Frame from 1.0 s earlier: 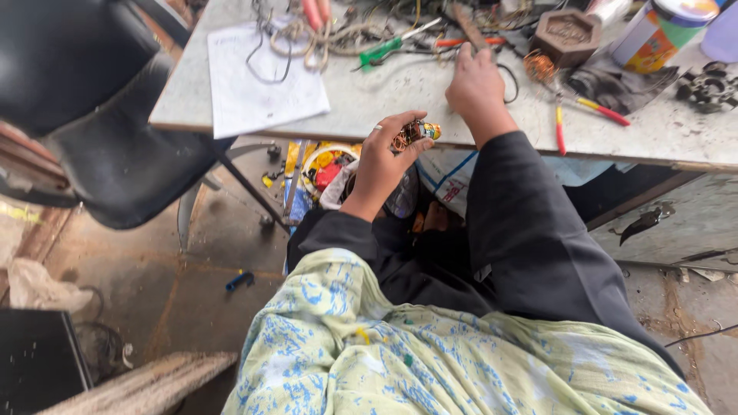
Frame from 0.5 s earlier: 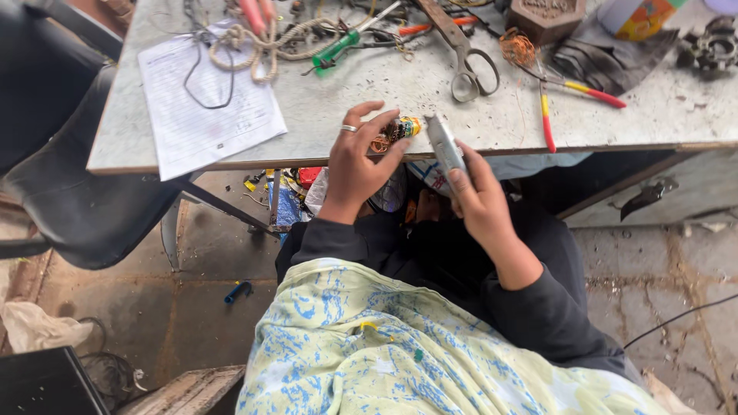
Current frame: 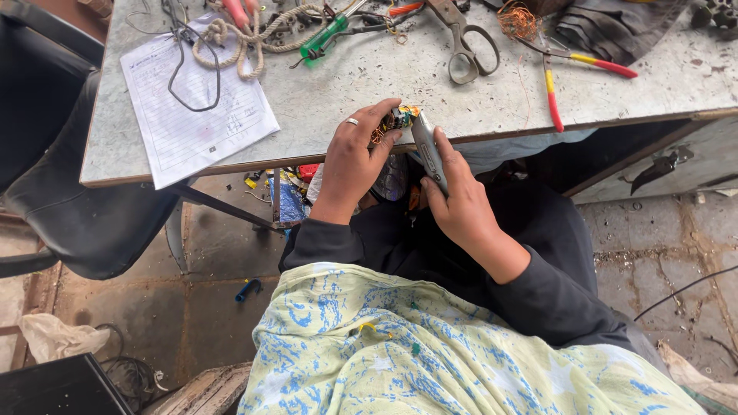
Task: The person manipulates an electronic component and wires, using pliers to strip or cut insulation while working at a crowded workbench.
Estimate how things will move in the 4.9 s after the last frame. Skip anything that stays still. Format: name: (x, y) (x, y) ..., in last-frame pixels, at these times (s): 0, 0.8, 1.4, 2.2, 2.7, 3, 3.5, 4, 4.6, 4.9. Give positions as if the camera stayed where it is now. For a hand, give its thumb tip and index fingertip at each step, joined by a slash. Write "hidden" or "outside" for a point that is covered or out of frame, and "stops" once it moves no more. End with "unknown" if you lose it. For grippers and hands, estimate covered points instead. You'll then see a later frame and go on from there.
small yellow transformer with copper wires: (395, 120) (399, 118) (396, 121) (401, 122) (395, 124) (396, 121) (394, 193) (441, 282) (452, 324) (457, 326)
gray utility knife: (429, 153) (423, 152) (421, 150) (451, 158) (439, 156) (465, 135) (462, 89) hidden hidden hidden
left hand: (400, 134)/(395, 103) (404, 127)/(394, 102) (403, 131)/(395, 103) (399, 134)/(400, 105) (392, 135)/(396, 104) (393, 133)/(394, 104) (387, 204)/(391, 167) (430, 297)/(459, 275) (463, 346)/(452, 305) (461, 358)/(458, 304)
right hand: (425, 183)/(440, 130) (427, 186)/(432, 131) (425, 176)/(426, 117) (449, 185)/(455, 129) (441, 184)/(428, 132) (462, 163)/(469, 119) (431, 135)/(422, 105) (479, 287)/(464, 264) (478, 330)/(493, 325) (484, 332)/(498, 327)

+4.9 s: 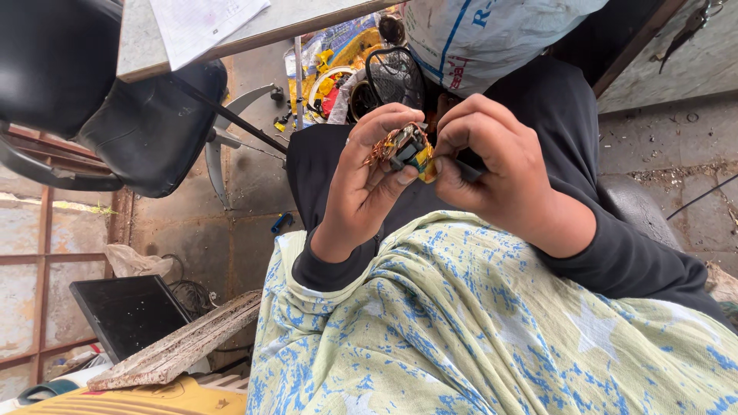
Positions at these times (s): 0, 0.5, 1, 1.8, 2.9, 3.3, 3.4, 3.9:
small yellow transformer with copper wires: (408, 149) (401, 166) (391, 164) (387, 155) (410, 154) (414, 154) (414, 151) (386, 140)
left hand: (411, 173)/(407, 126) (403, 196)/(392, 128) (394, 187)/(375, 111) (371, 189)/(377, 120) (414, 188)/(391, 125) (426, 175)/(414, 136) (425, 172)/(413, 132) (381, 159)/(365, 96)
right hand: (440, 162)/(445, 144) (444, 173)/(433, 160) (434, 197)/(418, 175) (424, 208)/(393, 187) (436, 164)/(441, 153) (437, 161)/(442, 147) (436, 158)/(443, 147) (417, 169)/(418, 151)

